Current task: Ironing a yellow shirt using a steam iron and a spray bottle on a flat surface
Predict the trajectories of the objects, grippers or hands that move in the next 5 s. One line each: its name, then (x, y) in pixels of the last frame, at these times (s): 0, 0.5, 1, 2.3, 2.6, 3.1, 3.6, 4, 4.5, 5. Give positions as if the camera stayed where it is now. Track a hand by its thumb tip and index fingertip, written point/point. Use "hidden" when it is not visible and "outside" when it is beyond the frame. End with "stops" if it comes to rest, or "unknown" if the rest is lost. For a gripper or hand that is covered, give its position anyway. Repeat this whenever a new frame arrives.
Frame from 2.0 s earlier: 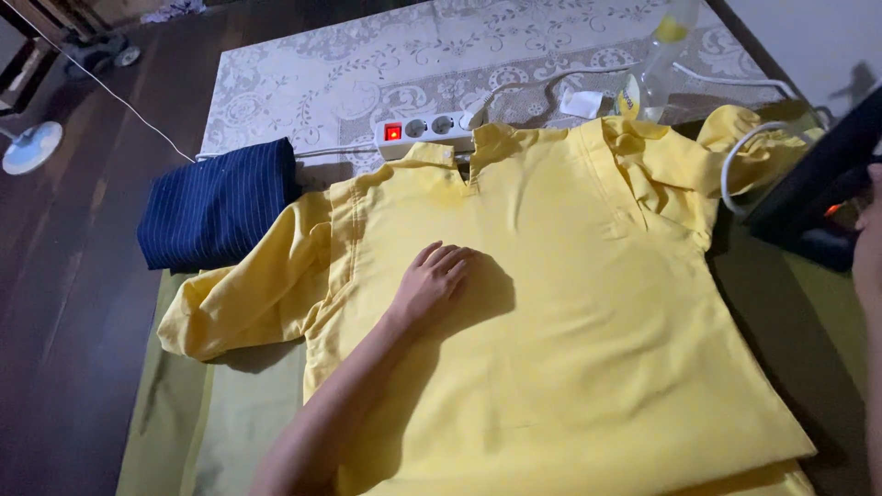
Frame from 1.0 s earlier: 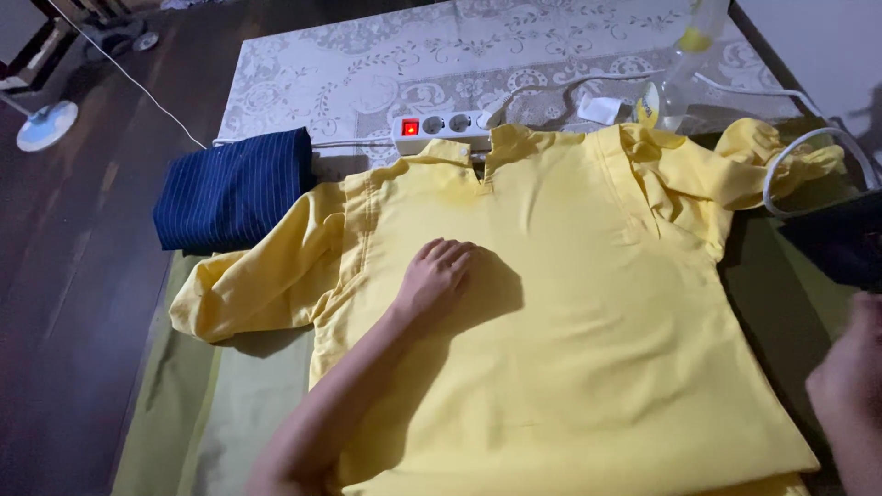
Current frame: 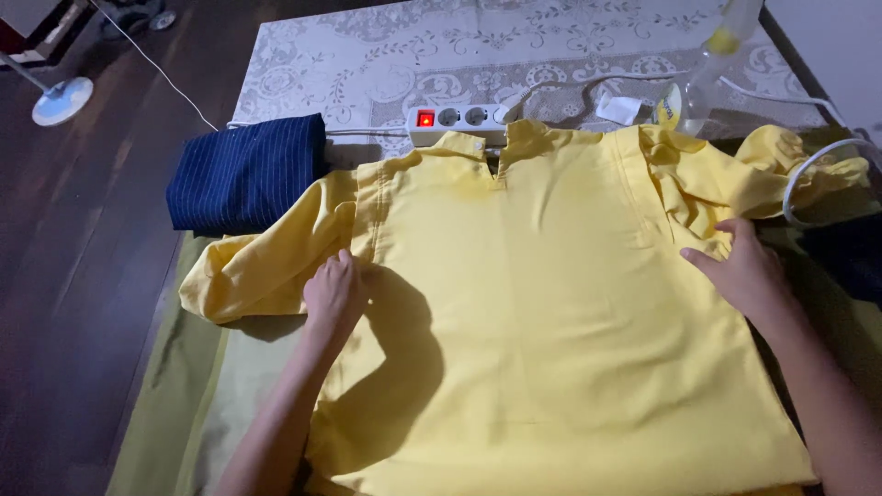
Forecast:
yellow shirt: (540, 317) (539, 313) (540, 316) (538, 331) (538, 344) (538, 349) (536, 351) (536, 349) (533, 346) (531, 344)
left hand: (352, 276)/(343, 272) (350, 282)/(308, 293) (351, 292)/(317, 321) (322, 363)/(302, 339) (336, 388)/(312, 346) (415, 311)/(403, 278) (496, 270)/(493, 227) (497, 256)/(494, 220) (482, 217)/(483, 203) (486, 209)/(479, 195)
right hand: (687, 255)/(729, 225) (682, 251)/(702, 221) (689, 244)/(702, 215) (746, 316)/(753, 290) (735, 345)/(740, 319) (641, 258)/(649, 236) (520, 262)/(519, 216) (521, 237)/(518, 208) (512, 210)/(513, 203) (514, 208)/(514, 200)

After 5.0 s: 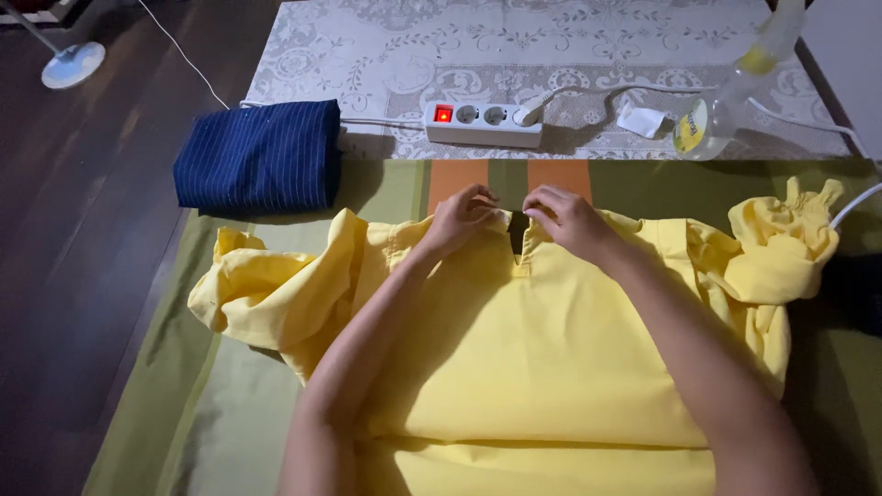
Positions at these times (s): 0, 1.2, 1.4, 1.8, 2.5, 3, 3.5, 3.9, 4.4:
left hand: (497, 213)/(492, 199) (516, 223)/(499, 200) (514, 217)/(502, 200) (519, 226)/(506, 202) (508, 219)/(504, 205) (496, 209)/(483, 179) (461, 213)/(455, 207) (458, 210)/(451, 203) (489, 264)/(489, 227)
right hand: (528, 216)/(529, 207) (520, 219)/(520, 210) (522, 220)/(519, 211) (519, 225)/(521, 213) (521, 221)/(522, 212) (532, 205)/(539, 191) (554, 206)/(577, 211) (555, 211)/(577, 203) (509, 250)/(498, 226)

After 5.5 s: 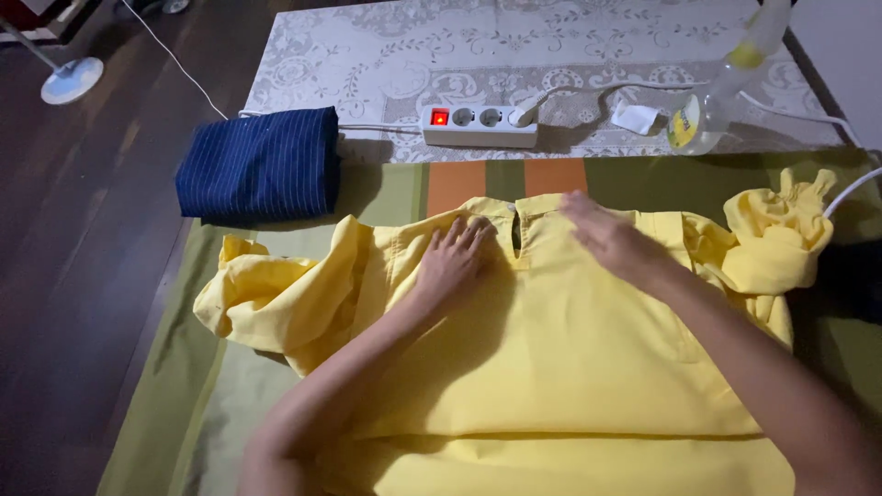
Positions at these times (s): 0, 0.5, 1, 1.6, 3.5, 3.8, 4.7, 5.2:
black iron with white cord: (853, 278) (853, 278) (853, 278) (853, 278) hidden (643, 263) (624, 274) (610, 263)
left hand: (497, 263)/(491, 226) (598, 247)/(594, 196) (588, 232)/(585, 190) (602, 259)/(607, 217) (595, 397)/(624, 354) (594, 417)/(626, 392) stops
right hand: (574, 235)/(566, 205) (626, 205)/(647, 205) (634, 208)/(659, 205) (605, 257)/(624, 212) unknown

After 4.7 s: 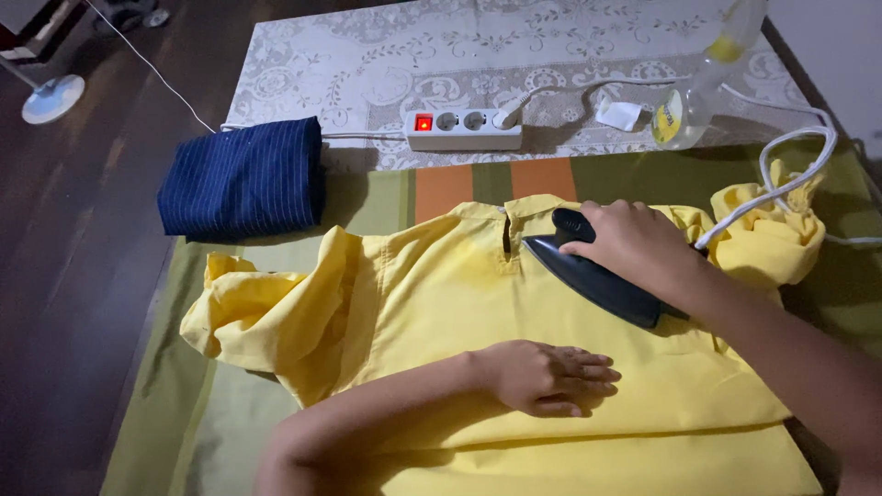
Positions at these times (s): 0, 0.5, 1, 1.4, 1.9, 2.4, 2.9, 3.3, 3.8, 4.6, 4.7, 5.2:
black iron with white cord: (609, 271) (595, 261) (588, 254) (607, 279) (605, 270) (607, 286) (611, 312) (614, 271) (620, 272) (639, 280) (638, 278) (641, 272)
right hand: (563, 252)/(591, 220) (554, 243)/(578, 212) (548, 233)/(577, 205) (568, 254)/(595, 226) (566, 243)/(601, 222) (567, 273)/(597, 245) (575, 300)/(604, 272) (574, 244)/(608, 222) (585, 242)/(626, 228) (607, 243)/(650, 232) (609, 241)/(653, 229) (614, 234)/(655, 225)

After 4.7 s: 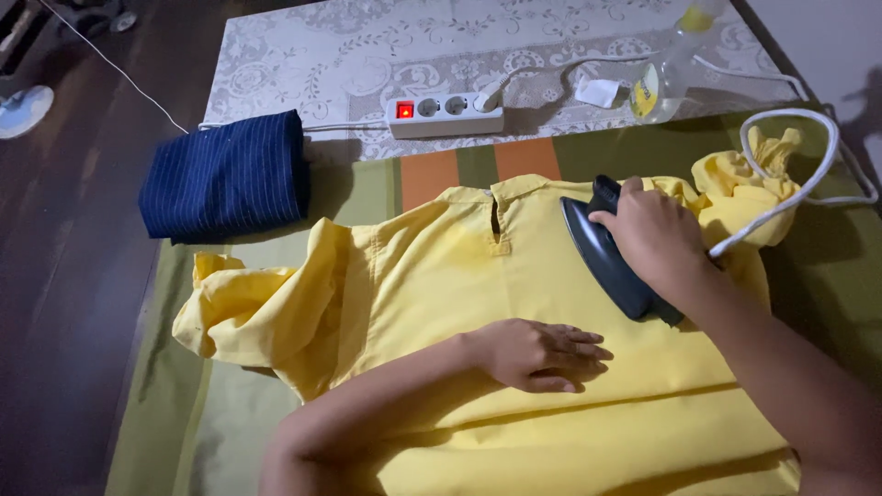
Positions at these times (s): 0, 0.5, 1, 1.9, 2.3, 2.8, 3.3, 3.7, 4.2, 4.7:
black iron with white cord: (623, 252) (626, 247) (636, 246) (610, 236) (608, 252) (604, 254) (601, 245) (551, 292) (497, 253) (479, 238)
left hand: (573, 393)/(597, 376) (575, 394)/(598, 377) (576, 395)/(600, 377) (573, 393)/(596, 375) (570, 393)/(594, 376) (569, 395)/(593, 377) (550, 374)/(571, 360) (436, 204)/(426, 198) (419, 202)/(414, 194) (373, 231)/(365, 224)
right hand: (593, 217)/(635, 202) (597, 210)/(637, 199) (607, 210)/(649, 198) (578, 206)/(616, 192) (576, 225)/(611, 201) (570, 225)/(600, 202) (567, 217)/(600, 194) (513, 277)/(539, 248) (455, 242)/(476, 212) (435, 225)/(462, 199)

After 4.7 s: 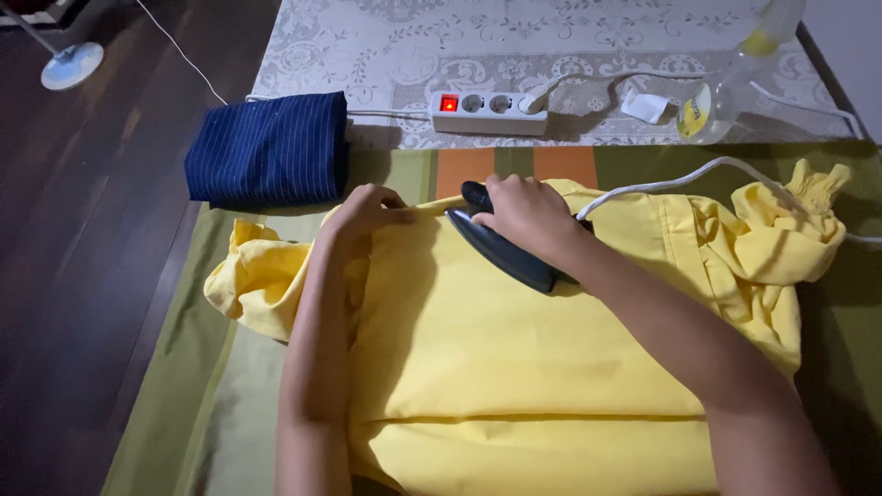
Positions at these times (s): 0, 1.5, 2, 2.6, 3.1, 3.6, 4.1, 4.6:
black iron with white cord: (517, 238) (479, 248) (483, 267) (482, 262) (477, 245) (509, 251) (513, 238) (533, 269)
left hand: (409, 221)/(401, 213) (393, 222)/(392, 214) (393, 222)/(392, 213) (393, 225)/(401, 193) stops
right hand: (475, 221)/(503, 198) (435, 237)/(456, 210) (441, 254)/(464, 227) (438, 246)/(457, 221) (433, 233)/(457, 208) (466, 232)/(491, 210) (470, 215)/(500, 195) (494, 244)/(518, 211)

